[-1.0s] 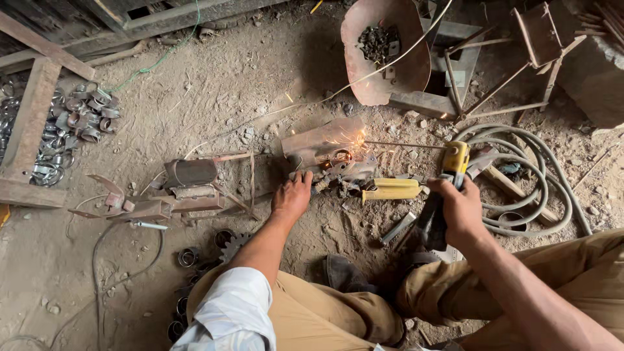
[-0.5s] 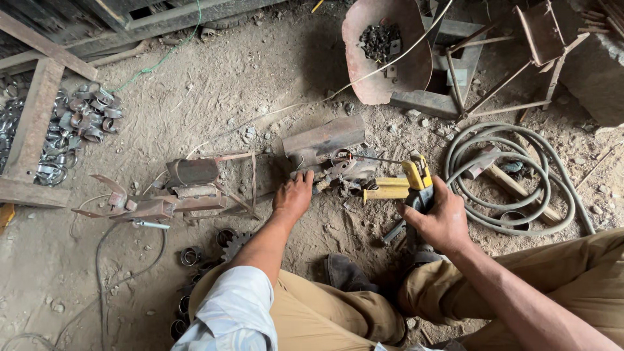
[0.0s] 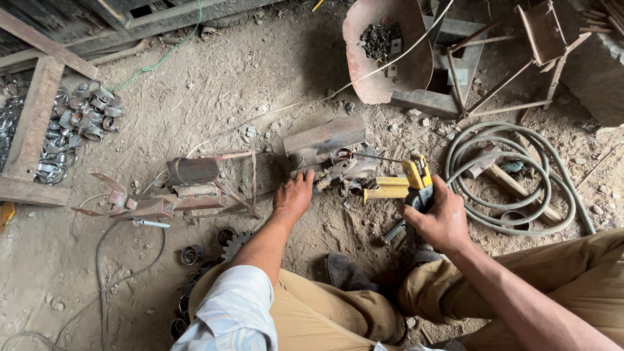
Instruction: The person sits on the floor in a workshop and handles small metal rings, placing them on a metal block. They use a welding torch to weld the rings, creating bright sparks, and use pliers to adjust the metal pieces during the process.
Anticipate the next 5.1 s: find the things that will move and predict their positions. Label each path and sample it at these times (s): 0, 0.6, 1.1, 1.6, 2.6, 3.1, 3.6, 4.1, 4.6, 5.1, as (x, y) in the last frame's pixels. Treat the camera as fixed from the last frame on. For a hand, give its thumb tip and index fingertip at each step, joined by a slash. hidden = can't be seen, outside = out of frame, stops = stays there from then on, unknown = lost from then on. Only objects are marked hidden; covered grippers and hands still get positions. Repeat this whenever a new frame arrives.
yellow and black welding electrode holder: (419, 191) (432, 185) (432, 184) (431, 184) (427, 186) (423, 188) (421, 189) (420, 189) (429, 185) (422, 188)
right hand: (400, 206)/(416, 189) (410, 199)/(425, 176) (408, 197)/(426, 178) (407, 198)/(425, 180) (405, 201)/(420, 182) (403, 203)/(418, 185) (402, 205)/(418, 186) (402, 205)/(415, 185) (405, 201)/(420, 177) (403, 205)/(418, 184)

